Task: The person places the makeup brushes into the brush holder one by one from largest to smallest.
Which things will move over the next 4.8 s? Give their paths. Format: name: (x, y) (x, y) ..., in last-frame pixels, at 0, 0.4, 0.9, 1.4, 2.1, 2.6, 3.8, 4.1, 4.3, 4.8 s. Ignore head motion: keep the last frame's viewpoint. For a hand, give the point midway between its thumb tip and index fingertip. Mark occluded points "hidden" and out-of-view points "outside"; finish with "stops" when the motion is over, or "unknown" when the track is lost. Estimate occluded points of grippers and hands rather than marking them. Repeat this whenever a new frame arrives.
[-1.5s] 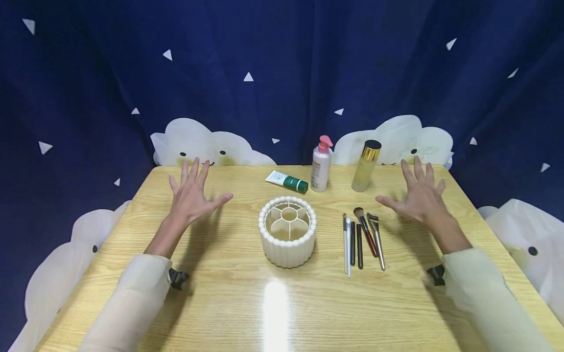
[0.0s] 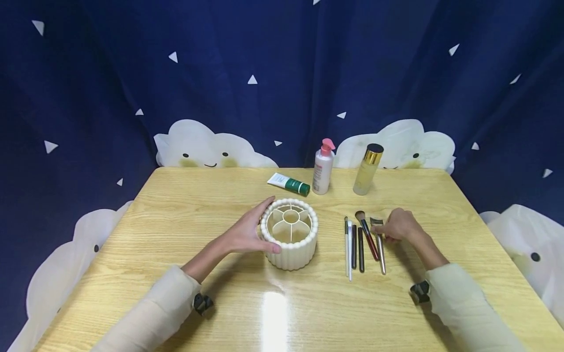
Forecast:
gold-handled wide makeup brush: (380, 244) (381, 245) (381, 230) (360, 204) (326, 176) (314, 186) (302, 207) stops
right hand: (380, 234) (380, 235) (380, 217) (362, 187) (341, 168) (323, 180) (306, 202) (312, 202) (323, 201) (355, 205)

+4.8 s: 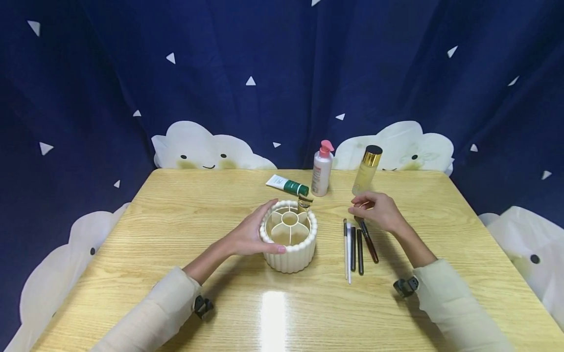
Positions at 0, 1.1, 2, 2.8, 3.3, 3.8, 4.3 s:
red-handled powder brush: (368, 238) (367, 238) (368, 225) (340, 202) (323, 199) (312, 209) (309, 212)
right hand: (354, 207) (365, 227) (368, 212) (351, 189) (338, 192) (320, 206) (316, 215)

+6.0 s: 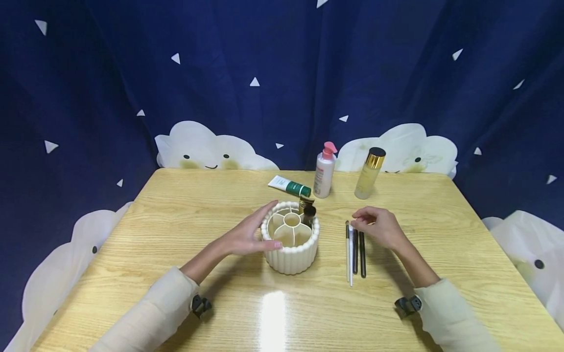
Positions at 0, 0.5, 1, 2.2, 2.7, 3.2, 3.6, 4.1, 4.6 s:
slim black makeup pencil: (362, 254) (362, 254) (365, 254) (365, 241) (347, 223) (332, 207) (323, 208) (318, 214) (311, 218)
right hand: (356, 220) (367, 235) (365, 241) (364, 225) (350, 204) (344, 193) (336, 195) (328, 202) (319, 211)

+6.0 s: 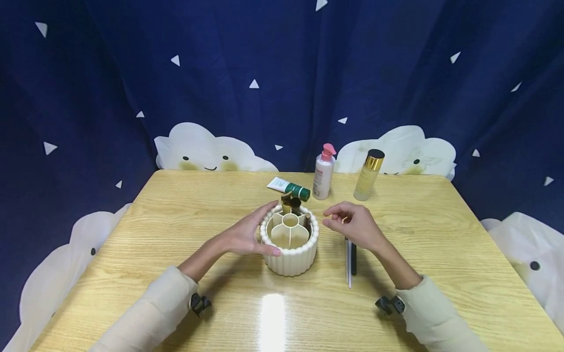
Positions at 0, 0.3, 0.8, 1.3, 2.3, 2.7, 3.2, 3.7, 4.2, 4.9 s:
slim black makeup pencil: (354, 257) (354, 257) (354, 257) (355, 253) (358, 250) (360, 240) (347, 222) (330, 206) (318, 208) (312, 217)
right hand: (326, 219) (342, 217) (358, 227) (358, 241) (360, 239) (361, 225) (352, 205) (340, 191) (330, 196) (320, 210)

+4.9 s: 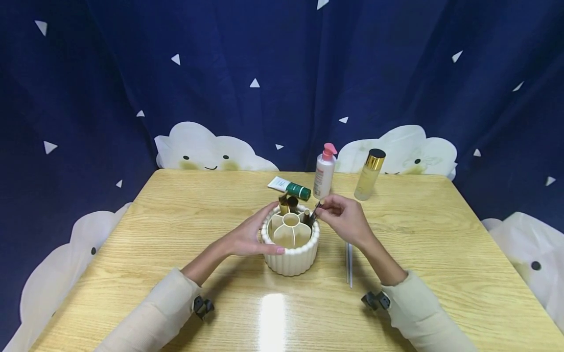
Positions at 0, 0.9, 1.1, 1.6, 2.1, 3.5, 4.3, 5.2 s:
white slim makeup brush: (351, 262) (351, 262) (351, 262) (351, 262) (351, 262) (359, 258) (359, 242) (346, 206)
right hand: (320, 210) (314, 221) (314, 221) (334, 218) (354, 227) (358, 240) (357, 219) (357, 185)

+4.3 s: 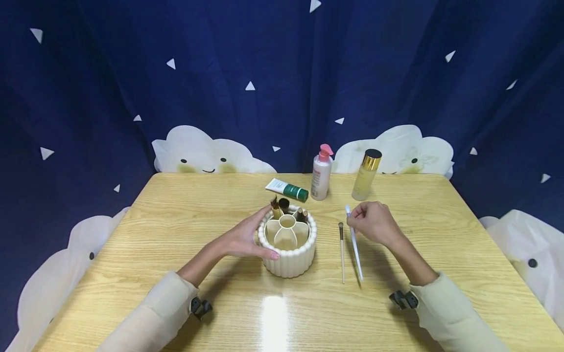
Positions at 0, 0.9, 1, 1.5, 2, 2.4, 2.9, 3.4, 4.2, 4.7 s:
white slim makeup brush: (354, 242) (341, 206) (337, 205) (321, 208) (311, 220) (310, 224) stops
right hand: (353, 220) (353, 186) (350, 186) (334, 193) (320, 209) (317, 215) (314, 221) (330, 219) (346, 234) (347, 238)

